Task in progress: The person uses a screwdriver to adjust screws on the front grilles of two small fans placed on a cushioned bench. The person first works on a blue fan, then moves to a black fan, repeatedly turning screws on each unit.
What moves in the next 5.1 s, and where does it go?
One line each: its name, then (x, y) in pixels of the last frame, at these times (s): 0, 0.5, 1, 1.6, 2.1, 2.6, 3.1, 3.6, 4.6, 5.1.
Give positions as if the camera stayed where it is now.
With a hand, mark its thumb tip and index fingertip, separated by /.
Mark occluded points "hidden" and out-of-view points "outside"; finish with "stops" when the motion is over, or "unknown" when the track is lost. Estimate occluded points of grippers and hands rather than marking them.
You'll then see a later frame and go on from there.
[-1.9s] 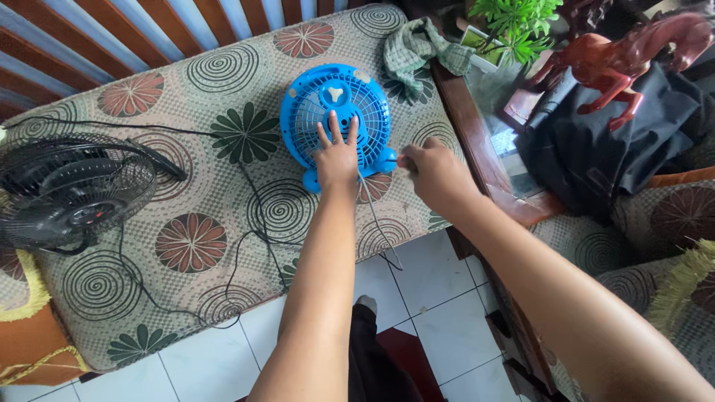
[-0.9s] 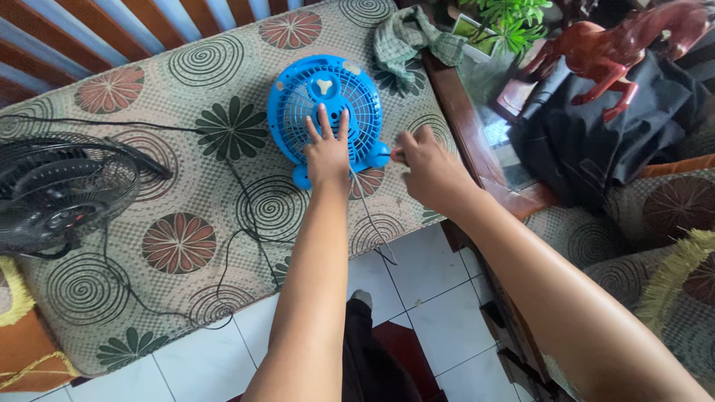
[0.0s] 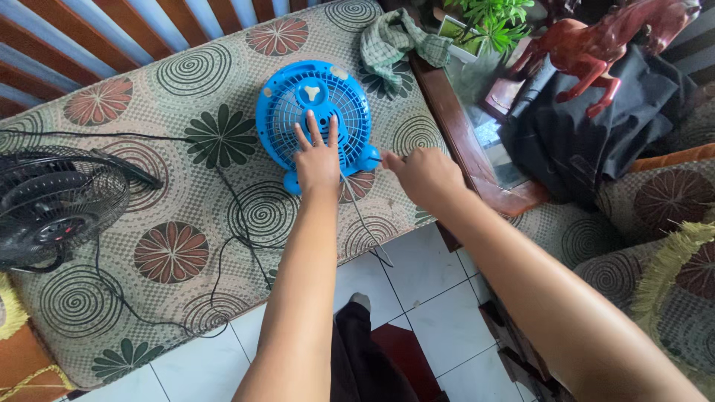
right hand: (382, 164)/(411, 178) (381, 170)/(392, 148) (395, 172)/(394, 163) (382, 167)/(404, 169) (389, 171)/(395, 147) (373, 177)/(386, 153) (387, 165)/(399, 162) (378, 163)/(392, 148) (380, 171)/(408, 167) (378, 167)/(400, 154)

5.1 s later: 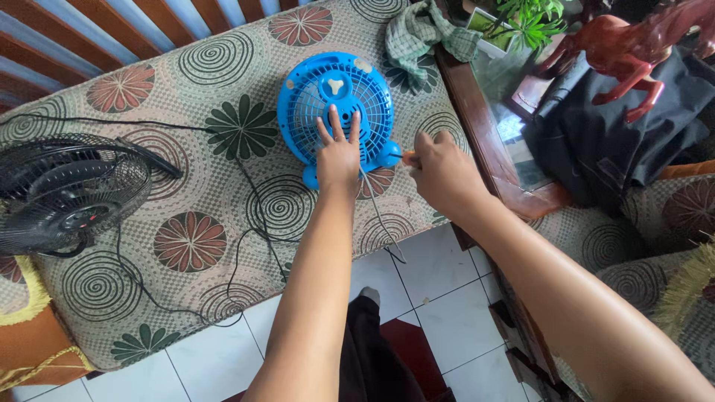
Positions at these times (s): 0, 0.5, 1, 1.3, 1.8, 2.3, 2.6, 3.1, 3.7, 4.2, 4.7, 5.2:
small blue plastic fan: (335, 109) (333, 112) (336, 110) (336, 112) (338, 110) (328, 121) (320, 113) (317, 125) (335, 118) (334, 116) (331, 112) (324, 107)
orange-handled screwdriver: (409, 157) (415, 166) (408, 160) (416, 160) (484, 138) (423, 163) (401, 156) (398, 121) (400, 103) stops
left hand: (336, 161)/(354, 111) (334, 151)/(353, 110) (334, 153)/(355, 109) (333, 156)/(355, 111) (344, 145)/(354, 114) (336, 185)/(363, 118) (330, 184)/(350, 118) (370, 160)/(333, 106) (379, 154)/(344, 98) (381, 152)/(347, 96) (372, 147)/(347, 99) (339, 162)/(349, 122)
right hand: (404, 162)/(428, 150) (421, 147)/(435, 180) (409, 161)/(430, 156) (421, 157)/(439, 169) (508, 149)/(495, 169) (420, 185)/(419, 185) (398, 182)/(408, 169) (398, 154)/(406, 140) (502, 161)/(512, 160) (506, 156)/(511, 160) (415, 116)/(414, 113) (380, 173)/(381, 170)

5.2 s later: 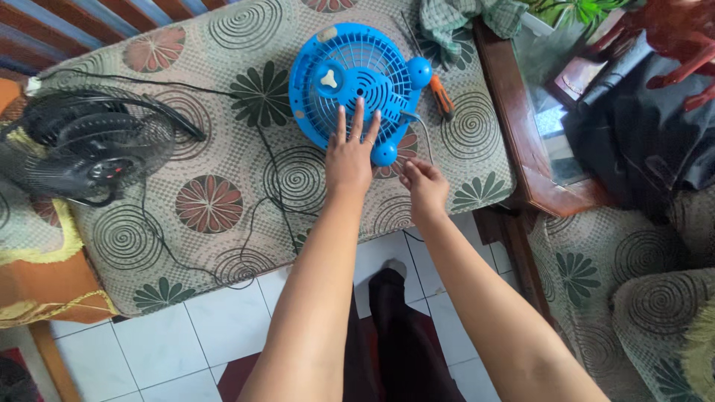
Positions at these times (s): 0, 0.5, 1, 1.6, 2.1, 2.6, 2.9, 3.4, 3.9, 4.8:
small blue plastic fan: (354, 89) (351, 91) (348, 88) (346, 86) (349, 84) (353, 83) (354, 71) (365, 79) (360, 99) (348, 108)
orange-handled screwdriver: (437, 87) (437, 87) (437, 87) (437, 87) (437, 87) (442, 85) (491, 112) (493, 187) (424, 211) (388, 181)
left hand: (366, 150)/(379, 107) (371, 166)/(378, 113) (362, 166)/(375, 111) (358, 159)/(377, 107) (360, 163)/(378, 107) (367, 131)/(359, 81) (365, 122)/(357, 73) (363, 157)/(377, 106) (349, 157)/(371, 126) (356, 151)/(370, 114)
right hand: (410, 164)/(410, 160) (387, 163)/(387, 158) (385, 157)/(392, 156) (384, 160)/(388, 164) (427, 126)/(423, 134) (445, 112)/(455, 103) (507, 130)/(501, 125) (483, 210)/(499, 199) (423, 217)/(434, 208) (397, 194)/(409, 182)

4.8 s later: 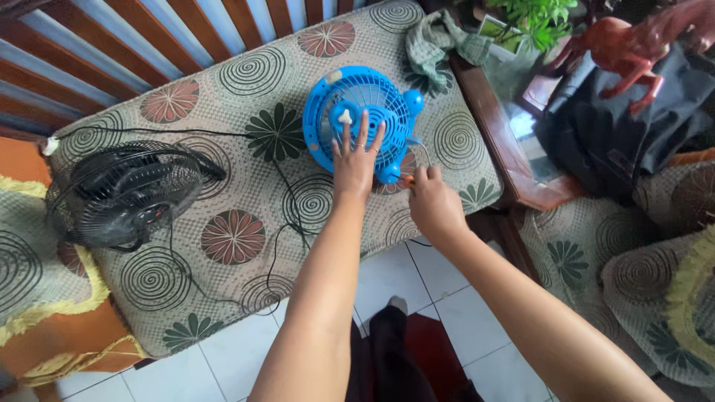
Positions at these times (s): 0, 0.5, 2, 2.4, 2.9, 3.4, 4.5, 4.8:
left hand: (367, 159)/(377, 125) (359, 156)/(377, 116) (354, 153)/(373, 115) (354, 150)/(373, 114) (354, 151)/(373, 114) (355, 149)/(375, 113) (364, 146)/(371, 116) (363, 147)/(372, 117)
right hand: (412, 192)/(422, 180) (420, 172)/(442, 176) (409, 184)/(425, 160) (408, 182)/(418, 160) (404, 183)/(427, 172) (409, 186)/(415, 163) (405, 183)/(417, 180) (409, 185)/(422, 183)

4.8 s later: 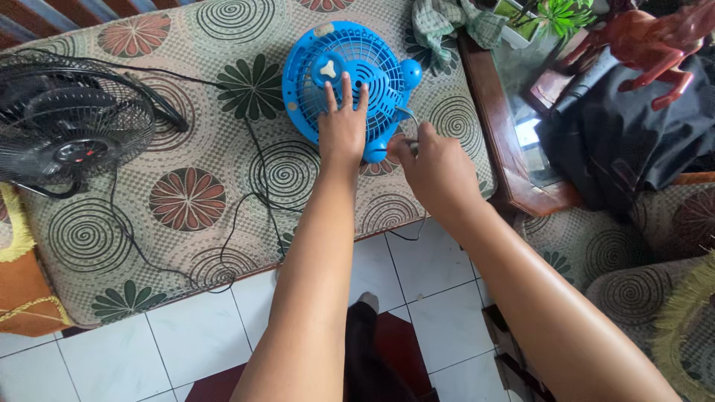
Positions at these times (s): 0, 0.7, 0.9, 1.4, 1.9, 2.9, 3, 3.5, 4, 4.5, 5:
left hand: (349, 118)/(363, 84) (345, 117)/(359, 81) (344, 117)/(358, 81) (341, 119)/(359, 80) (337, 119)/(357, 78) (350, 110)/(356, 78) (349, 109)/(356, 78) (345, 107)/(355, 74) stops
right hand: (397, 152)/(412, 154) (382, 159)/(401, 154) (384, 176)/(390, 129) (396, 152)/(413, 147) (378, 173)/(393, 138) (383, 157)/(403, 157) (379, 173)/(389, 143) (384, 158)/(388, 148) (390, 161)/(403, 146) (377, 168)/(383, 138) (383, 144)/(403, 149)

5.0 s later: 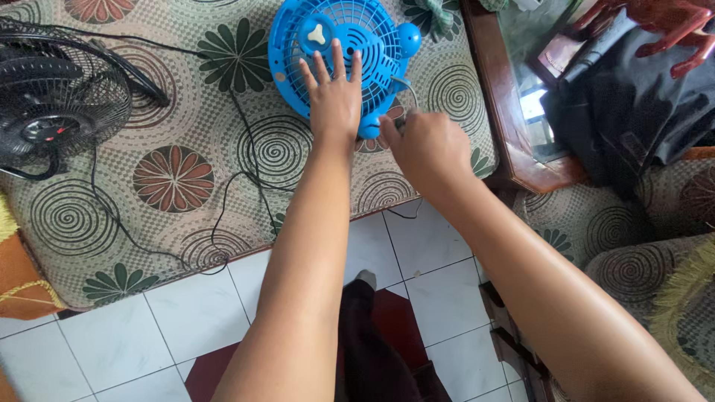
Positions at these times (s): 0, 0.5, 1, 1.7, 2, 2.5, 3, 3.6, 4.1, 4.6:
right hand: (386, 130)/(408, 135) (382, 150)/(399, 125) (382, 121)/(405, 122) (381, 106)/(407, 104) (384, 125)/(398, 109) (395, 126)/(408, 118) (380, 139)/(397, 105) (380, 127)/(406, 127) (376, 155)/(388, 121) (378, 128)/(406, 131)

